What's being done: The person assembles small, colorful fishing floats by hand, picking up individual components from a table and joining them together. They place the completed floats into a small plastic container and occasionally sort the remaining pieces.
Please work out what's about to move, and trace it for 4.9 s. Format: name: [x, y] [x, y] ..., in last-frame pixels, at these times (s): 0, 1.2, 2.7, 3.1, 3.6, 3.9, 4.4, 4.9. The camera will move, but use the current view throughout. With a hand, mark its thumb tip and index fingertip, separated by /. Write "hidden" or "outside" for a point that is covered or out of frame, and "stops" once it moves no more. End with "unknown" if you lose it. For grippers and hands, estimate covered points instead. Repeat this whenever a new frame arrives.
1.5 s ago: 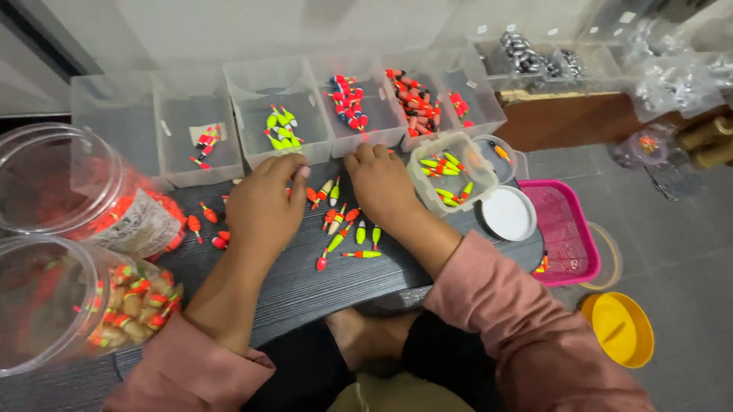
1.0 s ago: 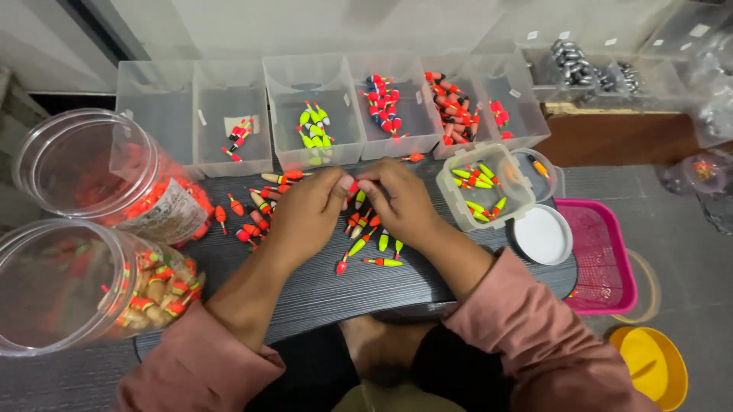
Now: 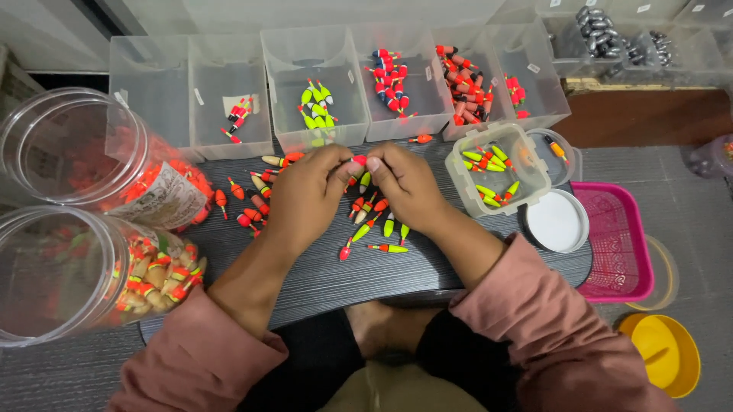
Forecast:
tan float with orange band: [353, 178] [353, 178] [358, 158] [368, 170] hidden hidden hidden hidden
tan float with orange band: [274, 160] [274, 160] [274, 160] [274, 160] [274, 160] [267, 164] [322, 145] [342, 152]
left hand: [354, 163]/[351, 160] [343, 160]/[343, 138] [342, 160]/[337, 180] [350, 182]/[340, 195] [1, 299]/[3, 359] [217, 348]/[209, 333] [313, 143]/[312, 156] [334, 158]/[335, 162]
right hand: [372, 158]/[367, 167] [368, 173]/[357, 162] [364, 163]/[365, 150] [384, 156]/[364, 163] [302, 180]/[302, 177] [280, 169]/[289, 166] [331, 148]/[324, 134] [357, 141]/[348, 124]

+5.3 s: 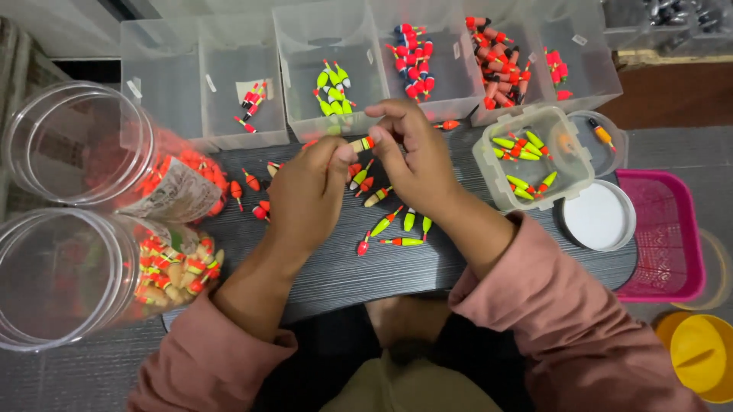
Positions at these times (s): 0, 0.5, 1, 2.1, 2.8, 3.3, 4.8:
tan float with yellow and orange bands: [377, 197] [377, 197] [377, 197] [357, 160] [359, 142] [359, 142] hidden
left hand: [349, 149]/[353, 157] [333, 144]/[348, 140] [351, 149]/[353, 151] [347, 188]/[319, 161] [359, 148]/[353, 140] [345, 141]/[353, 141] [59, 331]/outside
right hand: [379, 128]/[372, 111] [380, 125]/[373, 111] [374, 128]/[366, 114] [375, 164]/[376, 162] [374, 129]/[378, 140] [373, 132]/[377, 144] [341, 203]/[337, 199]

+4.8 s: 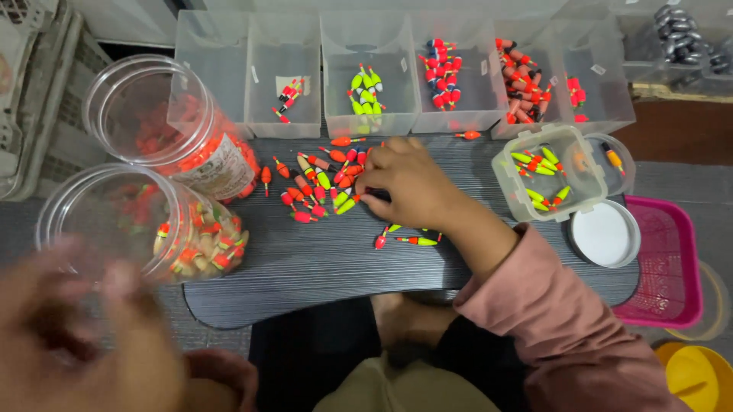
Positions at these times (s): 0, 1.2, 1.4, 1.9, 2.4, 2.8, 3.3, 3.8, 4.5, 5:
slim neon yellow float: [348, 204] [384, 136] [391, 136] [399, 138] hidden hidden hidden hidden hidden hidden
orange oval float: [392, 171] [392, 171] [392, 171] [392, 171] [406, 168] [418, 165] [410, 155] [405, 152] [407, 147] [391, 143]
left hand: [123, 273]/[74, 247] [390, 135]/[386, 130] [388, 136]/[386, 144] [390, 135]/[392, 138] [423, 195]/[437, 186] [416, 177]/[422, 156] [404, 159]/[405, 150] [407, 159]/[408, 145] [409, 157]/[409, 135] [383, 152]/[384, 139]
right hand: [365, 197]/[362, 192] [409, 131]/[397, 128] [410, 133]/[398, 128] [418, 129]/[401, 124] [584, 158]/[583, 148] [448, 167]/[446, 160] [421, 145]/[417, 162] [419, 143]/[419, 160] [423, 143]/[419, 160] [423, 140]/[430, 133]

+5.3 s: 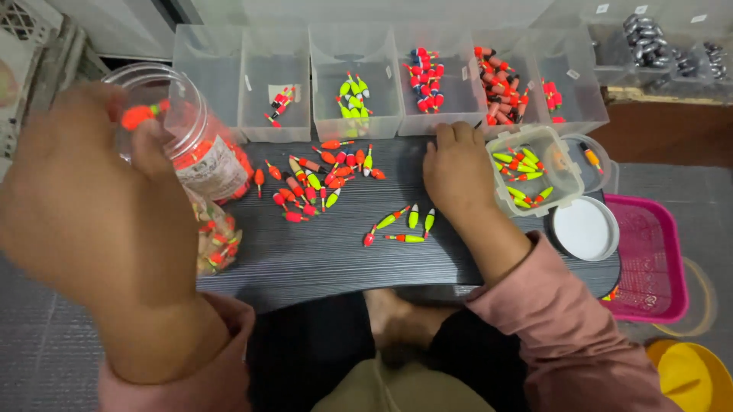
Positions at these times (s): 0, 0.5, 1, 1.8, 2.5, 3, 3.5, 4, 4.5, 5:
orange oval float: hidden hidden hidden [395, 153] [392, 156] [392, 155] [343, 132] [279, 164] stops
orange oval float: [377, 174] hidden hidden hidden hidden hidden hidden [383, 173] [391, 156] [392, 149]
left hand: [145, 132]/[124, 100] [389, 148]/[387, 135] [385, 156]/[388, 150] [389, 152]/[392, 163] [396, 159]/[390, 147] [391, 156]/[393, 145] [340, 142]/[336, 130] [267, 134]/[271, 101] [388, 154]/[385, 163] [385, 142]/[383, 157]
right hand: [431, 146]/[438, 131] [443, 149]/[446, 142] [392, 156]/[393, 150] [407, 144]/[403, 154] [406, 145]/[402, 160] [406, 146]/[404, 164] [376, 173]/[380, 155] [373, 180]/[379, 171] [394, 152]/[390, 146] [398, 151]/[395, 152]

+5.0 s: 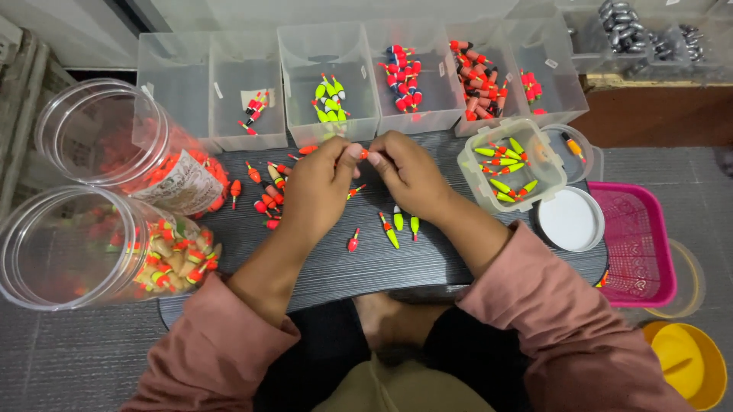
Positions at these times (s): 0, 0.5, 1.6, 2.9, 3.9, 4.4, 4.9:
orange oval float: [364, 153] [366, 153] [362, 152] [318, 149] hidden hidden hidden
left hand: [356, 146]/[357, 161] [358, 148]/[362, 162] [365, 158]/[361, 146] [315, 154]/[318, 136] [326, 162]/[323, 161] [334, 157]/[341, 160] [338, 148]/[340, 142]
right hand: [372, 154]/[370, 154] [374, 150]/[371, 160] [378, 147]/[371, 161] [379, 146]/[370, 146] [347, 136]/[347, 130] [354, 144]/[353, 160] [354, 143]/[351, 161]

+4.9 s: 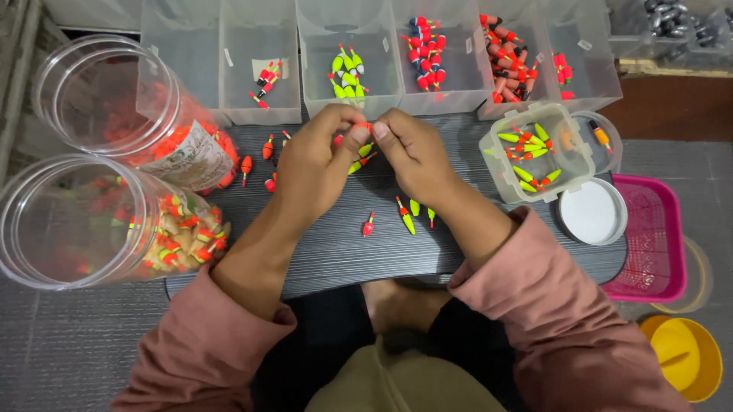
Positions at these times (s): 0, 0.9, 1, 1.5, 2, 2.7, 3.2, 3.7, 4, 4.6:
orange oval float: [363, 127] [362, 131] [347, 129] hidden hidden hidden hidden hidden hidden hidden
slim neon yellow float: [357, 165] [357, 165] [357, 165] [357, 170] [387, 125] [398, 123] [436, 123] hidden hidden hidden
left hand: [363, 126]/[365, 119] [361, 136]/[364, 119] [348, 137]/[349, 122] [120, 106]/[79, 83] [382, 104]/[385, 127] [402, 125]/[397, 121] [368, 137]/[365, 113] [308, 74]/[317, 75] [319, 120]/[317, 102] [341, 150]/[310, 124]
right hand: [379, 121]/[373, 141] [381, 122]/[373, 146] [394, 110]/[363, 133] [363, 178]/[356, 165] [396, 116]/[392, 105] [420, 100]/[410, 94] [447, 106]/[442, 94] outside [667, 198]/[662, 190] [585, 209]/[582, 206]

